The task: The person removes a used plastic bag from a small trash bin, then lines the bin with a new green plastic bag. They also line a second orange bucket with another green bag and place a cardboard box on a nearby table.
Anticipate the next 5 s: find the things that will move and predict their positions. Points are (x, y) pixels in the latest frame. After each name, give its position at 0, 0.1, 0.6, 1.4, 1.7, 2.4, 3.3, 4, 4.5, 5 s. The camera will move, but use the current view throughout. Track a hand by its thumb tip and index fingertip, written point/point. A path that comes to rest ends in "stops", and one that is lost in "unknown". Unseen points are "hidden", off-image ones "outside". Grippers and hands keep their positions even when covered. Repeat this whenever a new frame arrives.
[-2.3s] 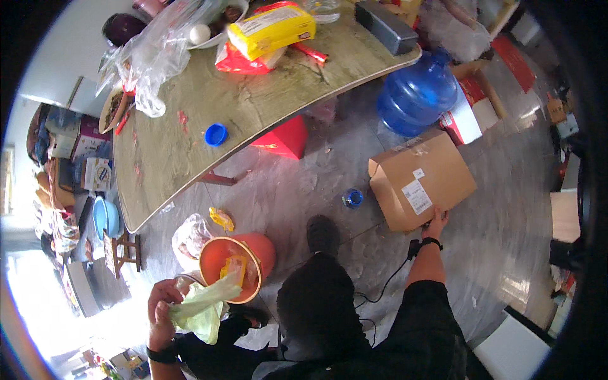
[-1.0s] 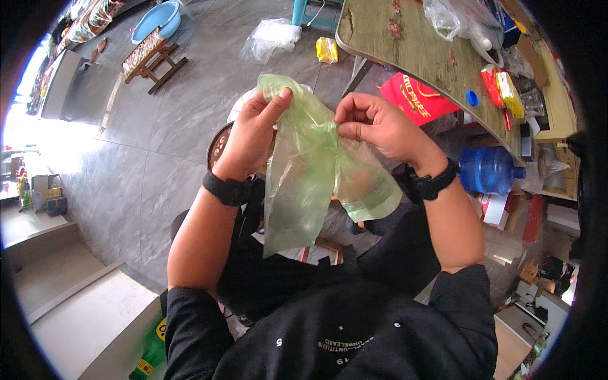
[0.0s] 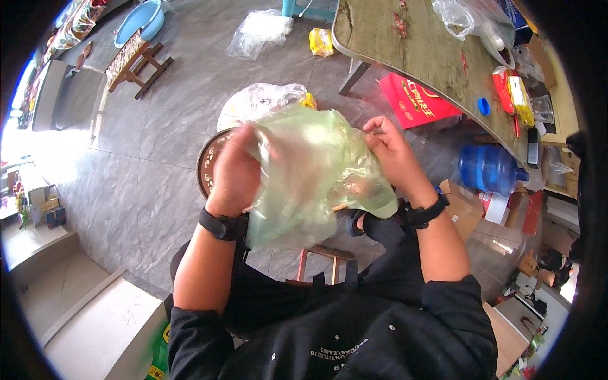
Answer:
light green plastic bag: (312, 169) (294, 143) (309, 144) (277, 133) (296, 136) (346, 137) (359, 171) (337, 231) (308, 177) (287, 199)
left hand: (265, 135)/(289, 133) (236, 128)/(265, 110) (317, 168)/(317, 129) (274, 125)/(273, 107) (246, 110)/(262, 92) (343, 162)/(325, 145) (327, 203)/(315, 133) (280, 203)/(282, 182) (319, 266)/(341, 254) (306, 252)/(324, 235)
right hand: (364, 134)/(364, 130) (373, 130)/(370, 128) (350, 138)/(342, 134) (350, 155)/(343, 142) (371, 135)/(364, 131) (341, 188)/(343, 176) (456, 141)/(449, 158) (441, 206)/(445, 189) (324, 161)/(318, 153) (300, 215)/(294, 203)

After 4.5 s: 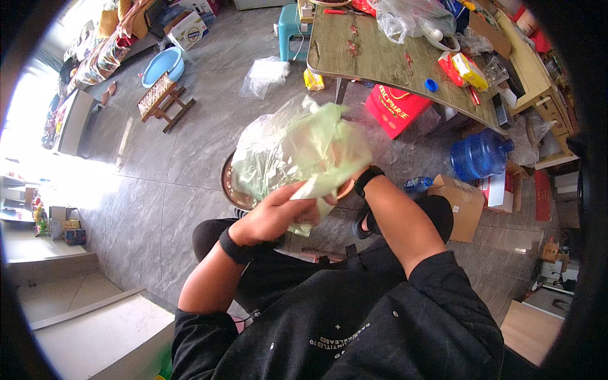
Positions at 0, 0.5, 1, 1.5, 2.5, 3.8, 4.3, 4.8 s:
light green plastic bag: (302, 152) (289, 168) (303, 162) (318, 125) (322, 153) (327, 154) (339, 178) (330, 172)
orange plastic bucket: (344, 187) (344, 187) (344, 187) (344, 187) (326, 174) (327, 212) (328, 231) (332, 223)
left hand: (311, 193)/(327, 189) (300, 182)/(314, 178) (258, 148)/(274, 155) (273, 130)/(274, 122) (292, 206)/(301, 199) (297, 159)/(302, 159) (311, 179)/(314, 181) (318, 180)/(320, 159)
right hand: (316, 151)/(313, 150) (302, 191)/(298, 187) (346, 189)/(336, 175) (368, 119)/(375, 114) (361, 188)/(358, 186) (356, 170)/(355, 170) (356, 186)/(356, 188) (357, 175)/(350, 185)

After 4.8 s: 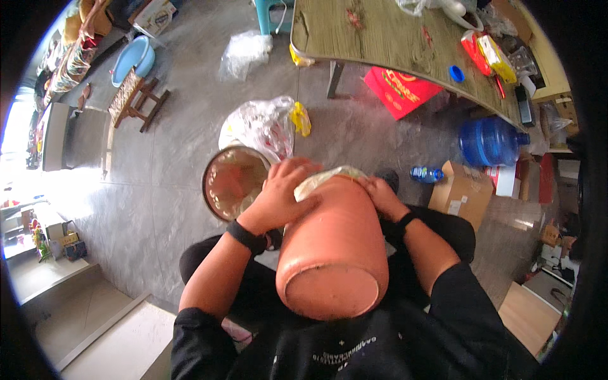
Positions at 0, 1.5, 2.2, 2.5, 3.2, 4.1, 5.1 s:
light green plastic bag: (328, 176) (360, 141) (407, 138) (417, 133) (431, 131) (370, 153) (329, 161)
orange plastic bucket: (333, 245) (345, 226) (351, 163) (337, 167) (322, 164) stops
left hand: (315, 196)/(315, 167) (279, 153)/(269, 148) (323, 219)/(326, 212) (319, 212)/(324, 207) (330, 175)/(323, 149) (247, 174)/(250, 166) (244, 164)/(235, 165)
right hand: (360, 174)/(352, 183) (390, 120)/(381, 125) (450, 120)/(442, 123) (470, 117)/(463, 116) (508, 117)/(505, 119) (495, 117)/(481, 126) (399, 107)/(400, 104)

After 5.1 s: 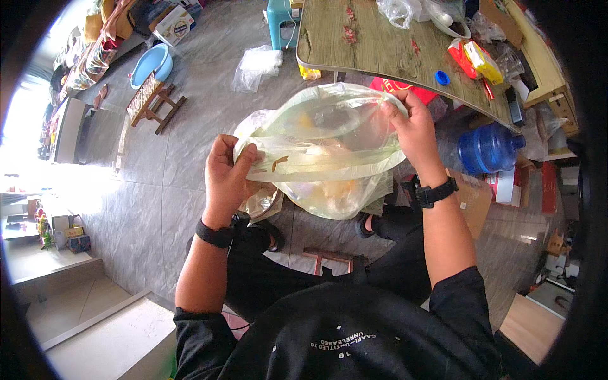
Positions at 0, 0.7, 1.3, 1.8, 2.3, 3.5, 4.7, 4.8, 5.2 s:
light green plastic bag: (325, 150) (311, 178) (316, 169) (315, 178) (319, 169) (325, 185) (319, 183) stops
orange plastic bucket: (318, 151) (318, 151) (318, 151) (318, 151) (318, 151) (315, 187) stops
left hand: (252, 151)/(245, 152) (266, 188)/(257, 179) (270, 172)/(263, 183) (268, 191)/(285, 176) (277, 173)/(279, 164) (308, 225)/(285, 196) (299, 211)/(292, 198) (298, 213)/(292, 197) (293, 203)/(301, 202)
right hand: (384, 104)/(387, 103) (357, 180)/(364, 174) (359, 124)/(367, 138) (348, 154)/(356, 158) (355, 131)/(362, 134) (364, 215)/(363, 212) (349, 183)/(350, 178) (358, 174)/(350, 179) (347, 204)/(343, 202)

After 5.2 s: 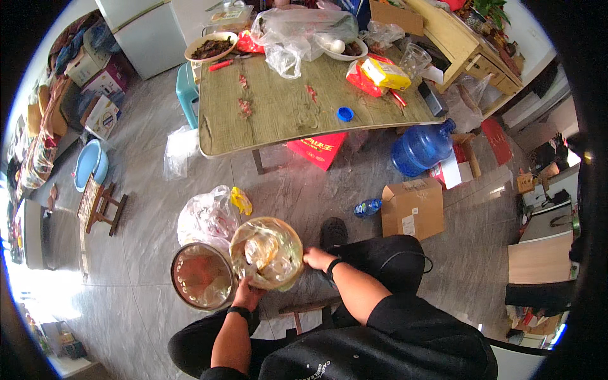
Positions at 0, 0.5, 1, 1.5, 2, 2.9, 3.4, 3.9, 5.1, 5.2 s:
light green plastic bag: (266, 252) (269, 249) (265, 238) stops
orange plastic bucket: (266, 254) (269, 251) (267, 240) stops
cream bowl of dark cooked food: (211, 47) (211, 47) (211, 47) (211, 47) (211, 47) (211, 47) (215, 48) (177, 96) (207, 196) (220, 184)
left hand: (250, 275)/(258, 271) (259, 275)/(262, 267) (247, 255)/(235, 247) (244, 255)/(237, 238) (227, 246)/(223, 229) (199, 230)/(200, 222) (193, 226)/(194, 220) (158, 218)/(169, 201) (169, 231)/(178, 214) (181, 217)/(193, 206)
right hand: (301, 258)/(297, 257) (302, 230)/(303, 222) (290, 232)/(297, 212) (305, 187)/(307, 183) (325, 149)/(325, 139) (238, 50)/(240, 58) (237, 55)/(234, 60) (214, 84)/(217, 91) (330, 100)/(330, 105) (310, 114)/(303, 116)

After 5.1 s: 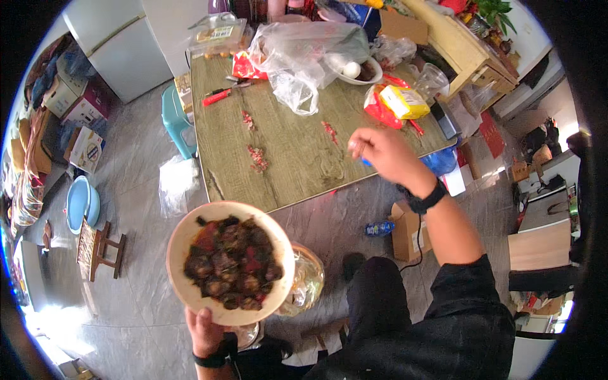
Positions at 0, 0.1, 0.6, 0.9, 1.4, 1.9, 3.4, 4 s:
cream bowl of dark cooked food: (231, 263) (246, 254) (249, 259) (202, 280) (174, 193) (214, 137) (236, 53) (219, 43)
clear plastic bag of green vegetables: (304, 59) (304, 59) (304, 59) (304, 59) (309, 56) (310, 88) (261, 24) (317, 51)
left hand: (202, 312)/(202, 284) (213, 300)/(218, 276) (220, 334)/(222, 291) (156, 379)/(175, 319) (89, 223)/(142, 210) (138, 101)/(169, 142) (180, 63)/(210, 83) (177, 25)/(200, 65)
right hand: (357, 146)/(355, 149) (338, 166)/(328, 166) (435, 215)/(425, 210) (465, 193)/(455, 182) (322, 64)/(317, 52) (311, 103)/(309, 104) (297, 48)/(277, 50) (340, 50)/(306, 43)

